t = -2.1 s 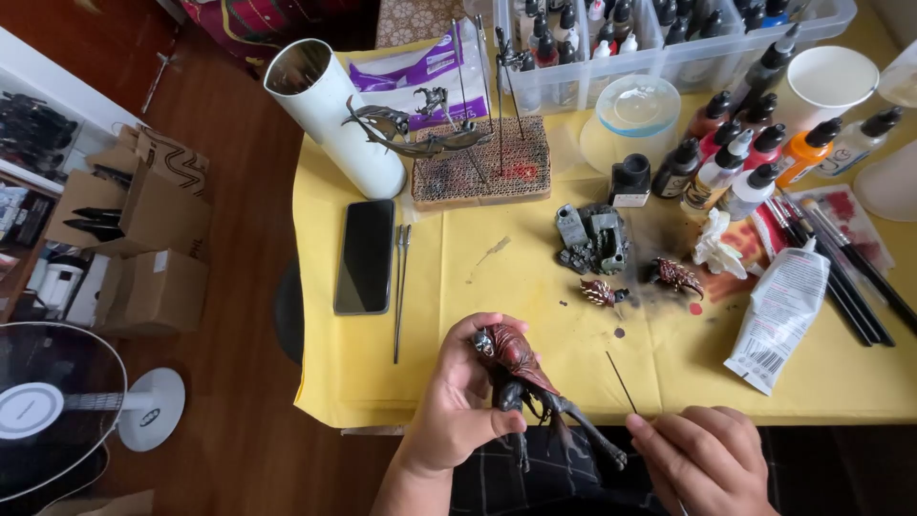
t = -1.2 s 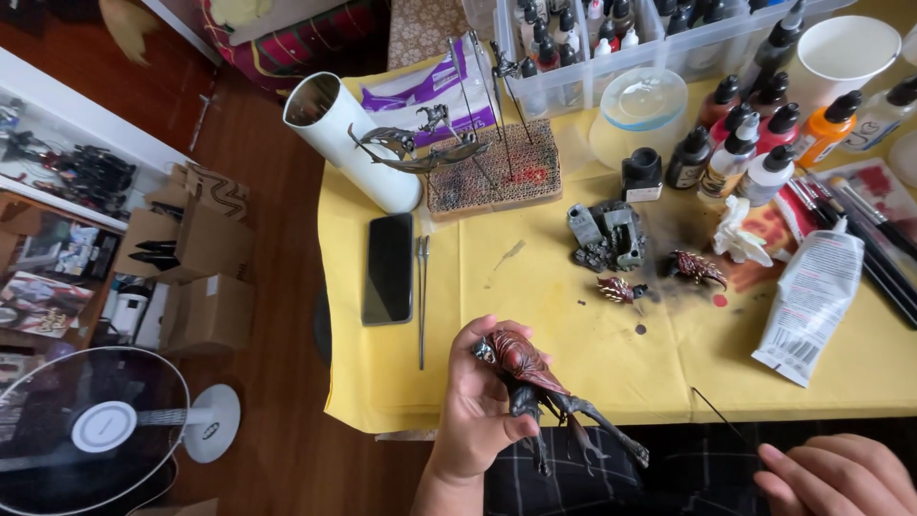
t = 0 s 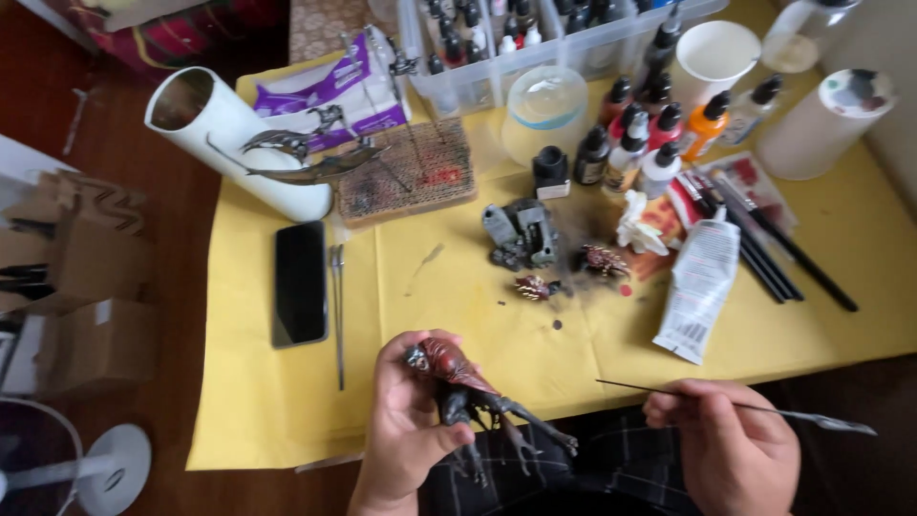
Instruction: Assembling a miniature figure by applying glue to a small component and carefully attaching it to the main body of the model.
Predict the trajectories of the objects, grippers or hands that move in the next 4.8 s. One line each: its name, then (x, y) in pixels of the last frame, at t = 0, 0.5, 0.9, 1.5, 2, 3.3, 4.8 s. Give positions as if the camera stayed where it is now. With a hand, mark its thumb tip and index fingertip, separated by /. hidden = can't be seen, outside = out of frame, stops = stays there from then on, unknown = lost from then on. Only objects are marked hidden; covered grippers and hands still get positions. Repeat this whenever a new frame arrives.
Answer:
red and black creature figure: (466, 384) (468, 384) (468, 381) (484, 365) (478, 378) (475, 381) (473, 385)
thin metal rod with alligator clip: (734, 404) (669, 441) (773, 366) (760, 379) (581, 341) (575, 341) (574, 344)
left hand: (468, 430)/(427, 341) (468, 426)/(428, 337) (474, 420)/(433, 335) (498, 400)/(448, 323) (482, 409)/(454, 318) (479, 416)/(456, 323) (480, 421)/(455, 325)
right hand: (711, 394)/(686, 386) (651, 435)/(645, 420) (728, 311)/(709, 309) (706, 319)/(685, 318) (570, 347)/(552, 341) (557, 349)/(540, 343) (556, 351)/(539, 345)

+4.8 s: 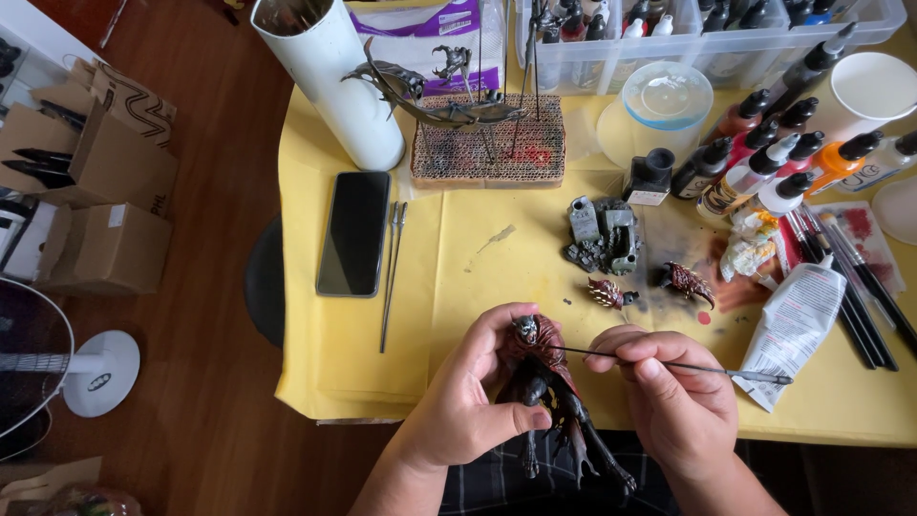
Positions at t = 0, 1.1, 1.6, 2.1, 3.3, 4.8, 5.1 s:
left hand: (550, 421)/(533, 314) (551, 424)/(538, 317) (552, 426)/(540, 319) (553, 426)/(540, 319) (554, 413)/(533, 313) (536, 409)/(533, 311) (535, 410)/(534, 311)
right hand: (644, 366)/(627, 355) (652, 364)/(631, 352) (653, 361)/(629, 351) (667, 374)/(646, 367) (663, 371)/(644, 360) (639, 363)/(624, 351) (637, 360)/(622, 349)

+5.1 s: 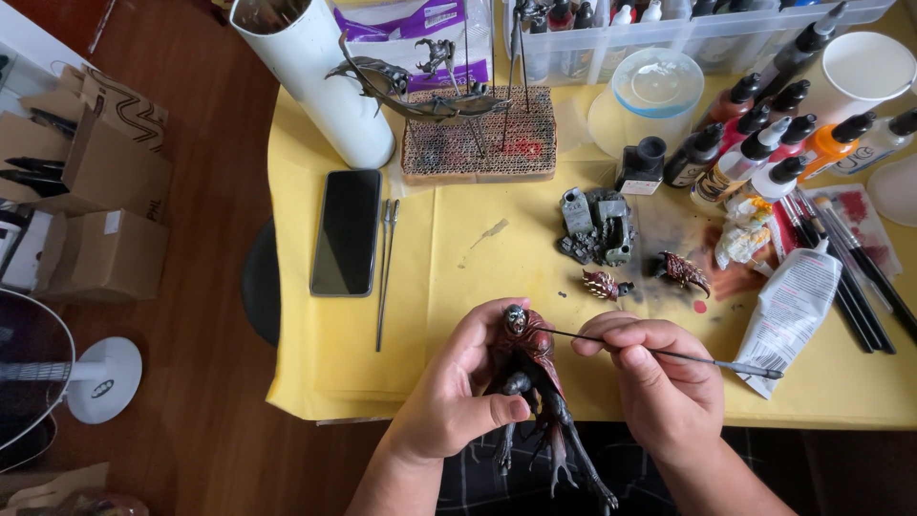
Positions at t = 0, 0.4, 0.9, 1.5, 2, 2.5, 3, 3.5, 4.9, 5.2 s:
thin metal rod with alligator clip: (656, 351) (657, 350) (660, 345) (661, 342) (663, 336) stops
right hand: (628, 353)/(613, 341) (630, 351)/(614, 340) (639, 347)/(620, 335) (636, 346)/(616, 335) (641, 341)/(620, 331) (646, 336)/(623, 328) (642, 342)/(620, 331) (648, 338)/(626, 331) (644, 342)/(623, 330) (651, 336)/(633, 327)

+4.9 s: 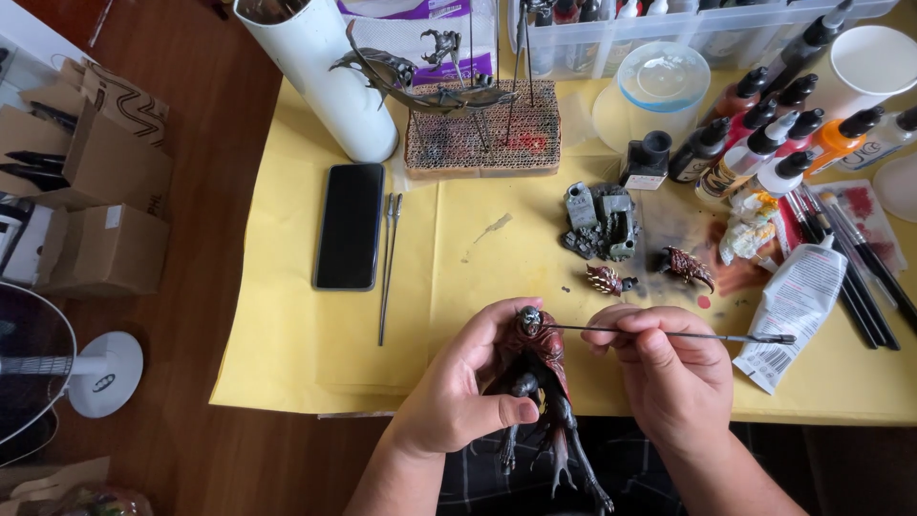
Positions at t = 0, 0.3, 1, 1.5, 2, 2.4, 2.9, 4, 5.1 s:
right hand: (648, 337)/(627, 326) (655, 332)/(637, 322) (655, 333)/(636, 324) (656, 337)/(637, 327) (653, 335)/(635, 325) (649, 339)/(630, 332) (643, 351)/(625, 344) (652, 349)/(631, 343) (655, 347)/(635, 341)

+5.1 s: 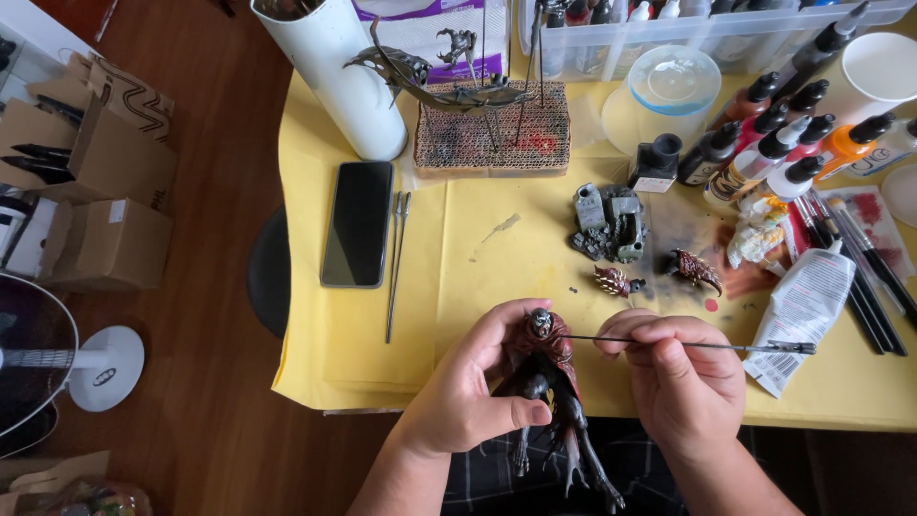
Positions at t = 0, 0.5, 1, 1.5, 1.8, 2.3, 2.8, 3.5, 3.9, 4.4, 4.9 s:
thin metal rod with alligator clip: (685, 344) (687, 341) (688, 346) (689, 341) (687, 344) (689, 336) (691, 343) (690, 338) (687, 336) (700, 330) (710, 341)
left hand: (550, 414)/(546, 308) (549, 413)/(546, 307) (550, 414)/(547, 307) (550, 415)/(546, 307) (550, 414)/(546, 308) (548, 416)/(544, 309) (551, 416)/(547, 309) (551, 416)/(547, 309) (553, 415)/(548, 308) (535, 406)/(546, 307) (531, 409)/(539, 307)
right hand: (664, 347)/(644, 340) (676, 344)/(653, 333) (664, 350)/(643, 343) (680, 343)/(657, 335) (664, 347)/(644, 340) (689, 340)/(666, 331) (676, 348)/(653, 339) (677, 343)/(655, 333) (678, 343)/(656, 337) (711, 333)/(684, 334) (702, 348)/(679, 338)

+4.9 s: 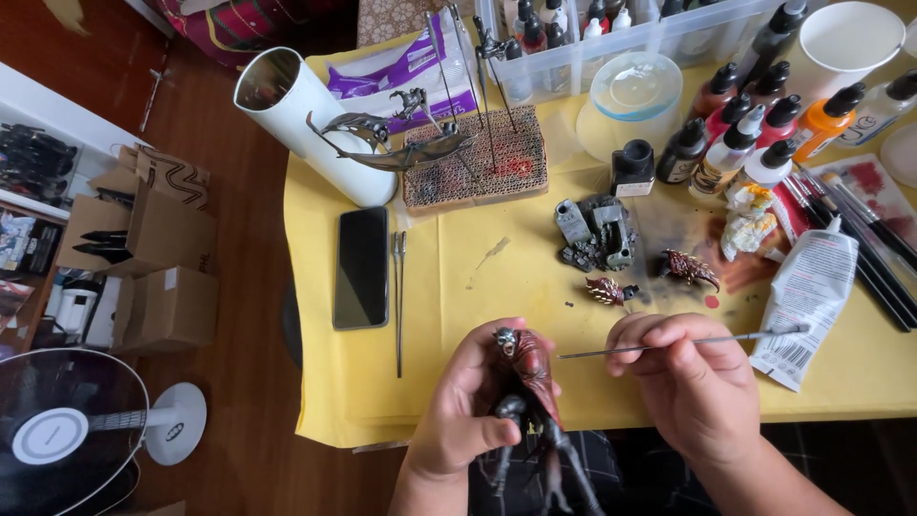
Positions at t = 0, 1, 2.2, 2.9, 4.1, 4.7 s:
thin metal rod with alligator clip: (685, 343) (665, 377) (678, 365) (674, 360) (687, 353) (691, 353)
left hand: (512, 430)/(519, 328) (539, 440)/(522, 331) (540, 441)/(523, 333) (529, 429)/(521, 326) (506, 417)/(515, 317) (529, 440)/(517, 331)
right hand: (678, 351)/(655, 344) (635, 383)/(614, 370) (656, 374)/(635, 365) (662, 369)/(639, 361) (678, 358)/(656, 353) (685, 359)/(661, 351)

